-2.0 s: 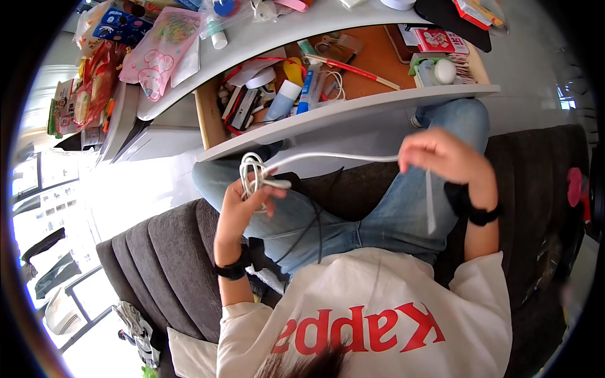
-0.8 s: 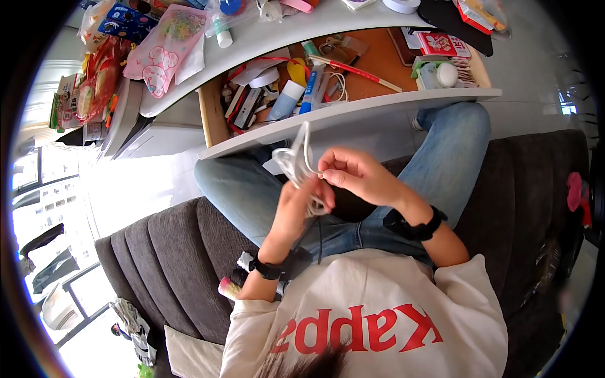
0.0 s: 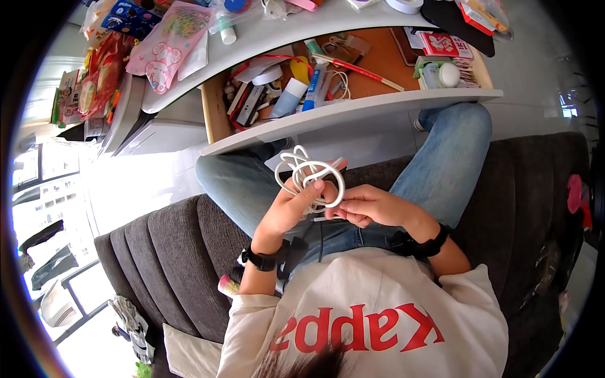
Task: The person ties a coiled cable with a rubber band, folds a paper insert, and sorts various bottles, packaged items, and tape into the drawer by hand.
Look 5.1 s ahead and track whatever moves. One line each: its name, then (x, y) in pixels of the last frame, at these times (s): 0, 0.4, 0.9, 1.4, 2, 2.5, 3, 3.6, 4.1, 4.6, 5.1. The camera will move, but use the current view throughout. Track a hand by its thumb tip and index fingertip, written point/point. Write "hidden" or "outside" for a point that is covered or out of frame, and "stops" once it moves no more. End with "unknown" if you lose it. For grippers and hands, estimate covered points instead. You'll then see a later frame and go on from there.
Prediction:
coiled white cable: (309, 178) (310, 170) (335, 185) (351, 202) (359, 198) (239, 144) (316, 167) (329, 177) (325, 174) (328, 180) (324, 154)
left hand: (318, 178)/(336, 160) (332, 188)/(332, 164) (354, 221)/(350, 217) (375, 243)/(359, 253) (376, 217)/(384, 215) (235, 137)/(253, 141) (324, 162)/(339, 160) (324, 163)/(354, 168) (340, 179)/(345, 189) (337, 184)/(325, 206) (335, 157)/(342, 163)
right hand: (339, 206)/(340, 218) (341, 191)/(330, 176) (340, 198)/(314, 175) (343, 227)/(349, 218) (357, 170)/(354, 191) (330, 197)/(319, 202) (342, 169)/(343, 168) (341, 164)/(345, 161) (361, 165)/(358, 162) (351, 159)/(346, 157) (347, 142)/(341, 134)

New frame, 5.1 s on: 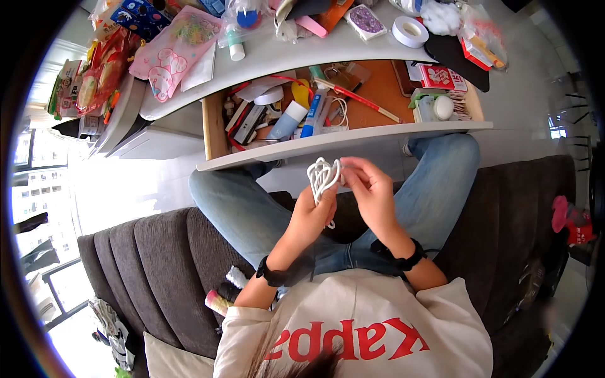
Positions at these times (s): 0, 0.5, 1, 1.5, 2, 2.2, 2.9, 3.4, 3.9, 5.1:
coiled white cable: (323, 182) (323, 185) (282, 175) (260, 204) (291, 262) (315, 224) (320, 161) (323, 159) (318, 186) (343, 218)
thin rubber band: hidden hidden hidden hidden hidden hidden hidden (337, 141) (340, 162) (394, 219)
left hand: (334, 186)/(340, 191) (331, 194)/(325, 179) (296, 173)/(296, 190) (273, 218)/(276, 205) (310, 279)/(320, 251) (325, 233)/(326, 209) (326, 164)/(321, 155) (339, 149)/(324, 148) (334, 175)/(316, 165) (381, 228)/(368, 225)
right hand: (346, 172)/(341, 164) (341, 187)/(330, 175) (364, 106)/(358, 99) (246, 226)/(240, 194) (269, 285)/(268, 276) (300, 247)/(277, 222) (362, 112)/(362, 113) (349, 143)/(349, 134) (350, 169)/(359, 155) (370, 221)/(373, 189)

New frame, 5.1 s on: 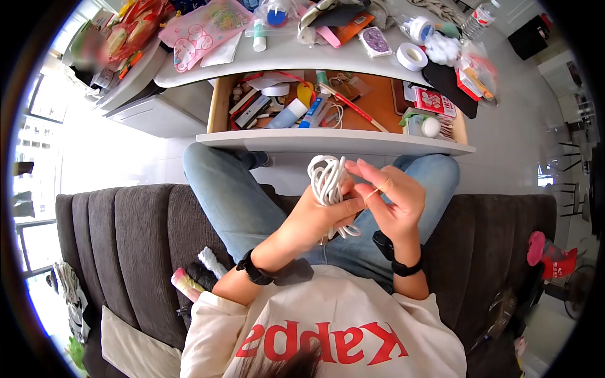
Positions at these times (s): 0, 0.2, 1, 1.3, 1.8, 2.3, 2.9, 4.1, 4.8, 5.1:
coiled white cable: (329, 187) (326, 186) (329, 232) (340, 221) (348, 228) (359, 241) (364, 204) (321, 186) (309, 189) (141, 299)
thin rubber band: (374, 191) (365, 201) (345, 242) (352, 235) (339, 234) (345, 240) (343, 203) (321, 188) (309, 191) hidden
left hand: (361, 201)/(350, 197) (356, 201)/(345, 196) (340, 263)/(343, 256) (350, 266)/(363, 248) (327, 228)/(345, 221) (330, 232)/(331, 220) (317, 205)/(310, 226) (321, 190)/(325, 182) (303, 197)/(310, 182) (145, 308)/(133, 292)
right hand: (353, 193)/(359, 158) (334, 221)/(353, 147) (319, 260)/(288, 205) (320, 245)/(300, 184) (324, 240)/(320, 223) (336, 255)/(324, 242) (356, 185)/(354, 182) (336, 189)/(335, 176) (322, 196)/(323, 181) (289, 168)/(286, 159)

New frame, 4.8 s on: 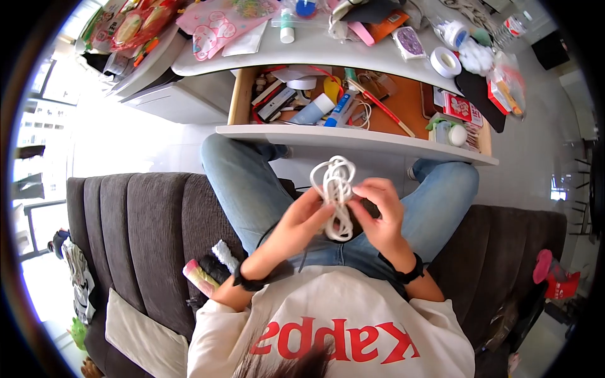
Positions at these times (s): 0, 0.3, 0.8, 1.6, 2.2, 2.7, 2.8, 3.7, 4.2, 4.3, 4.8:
coiled white cable: (337, 197) (156, 301) (219, 273) stops
clear plastic case with black rim: hidden hidden hidden (374, 120) (372, 128) (362, 139) (360, 133) (350, 125) (352, 131) (354, 131) (369, 138)
clear plastic case with black rim and ring: (441, 132) (441, 132) (441, 132) (441, 132) (443, 131) (436, 118) (421, 115) (355, 116) (358, 121) (359, 121) (376, 129)
left hand: (330, 206)/(337, 189) (159, 309)/(147, 293) (223, 283)/(214, 273) (373, 128)/(374, 116) (374, 124)/(375, 108) (366, 139)/(367, 121) (366, 137)/(363, 118) (350, 125)/(347, 114) (342, 120)/(346, 110) (338, 118)/(345, 110) (356, 128)/(364, 118)
right hand: (349, 204)/(353, 191) (317, 173)/(314, 163) (302, 92)/(309, 91) (386, 150)/(393, 134) (441, 128)/(455, 124) (438, 114)/(442, 113) (425, 114)/(423, 106) (355, 122)/(351, 111) (355, 128)/(358, 112) (355, 126)/(358, 111) (368, 134)/(373, 123)

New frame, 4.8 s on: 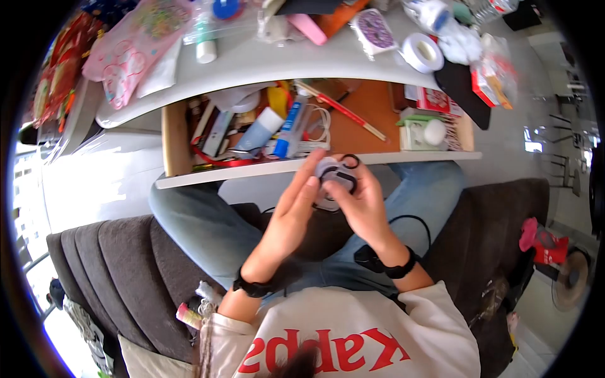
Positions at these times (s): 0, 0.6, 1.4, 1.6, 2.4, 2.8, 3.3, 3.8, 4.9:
clear plastic case with black rim: (330, 187) (356, 201) (448, 125) (456, 117) hidden hidden hidden hidden hidden
clear plastic case with black rim and ring: (337, 177) (364, 191) (453, 123) (459, 116) (461, 114) (460, 114) (450, 109) (457, 117) (457, 117)
left hand: (312, 179)/(320, 154) (336, 188)/(346, 169) (443, 118)/(435, 122) (448, 105)/(444, 106) (455, 101)/(450, 106) (435, 123)/(424, 123) (360, 154)/(359, 138) (319, 175)/(315, 154) (319, 196)/(306, 189)
right hand: (328, 184)/(333, 165) (354, 190)/(359, 169) (460, 118)/(453, 113) (464, 127)/(463, 118) (461, 117)/(475, 115) (456, 109)/(466, 110) (444, 111)/(461, 106) (436, 123)/(440, 118) (379, 19)/outside

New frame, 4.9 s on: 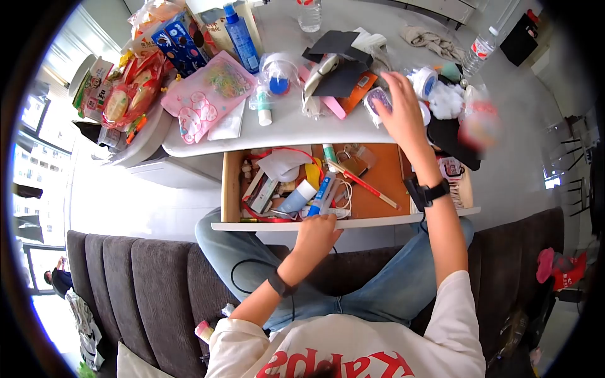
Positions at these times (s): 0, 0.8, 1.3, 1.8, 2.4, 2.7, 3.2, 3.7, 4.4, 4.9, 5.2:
black paper insert: (338, 64) (362, 3) (390, 191) (390, 237) (364, 254) (381, 235) (368, 232) (304, 232) (321, 283) (325, 240) (326, 236)
left hand: (341, 231)/(331, 225) (319, 157)/(317, 128) (357, 198)/(358, 175) (358, 273)/(357, 257) (345, 255)/(350, 240) (345, 262)/(349, 245) (319, 266)/(325, 248) (276, 240)/(286, 227) (267, 305)/(277, 301) (240, 244)/(241, 232) (205, 244)/(236, 234)
right hand: (377, 99)/(386, 74) (380, 33)/(394, 9) (427, 237)/(432, 190) (381, 262)/(384, 223) (405, 223)/(383, 214) (419, 258)/(426, 215) (417, 228)/(427, 220) (407, 233)/(410, 223) (358, 250)/(356, 212) (392, 232)/(393, 233) (395, 223)/(399, 233)

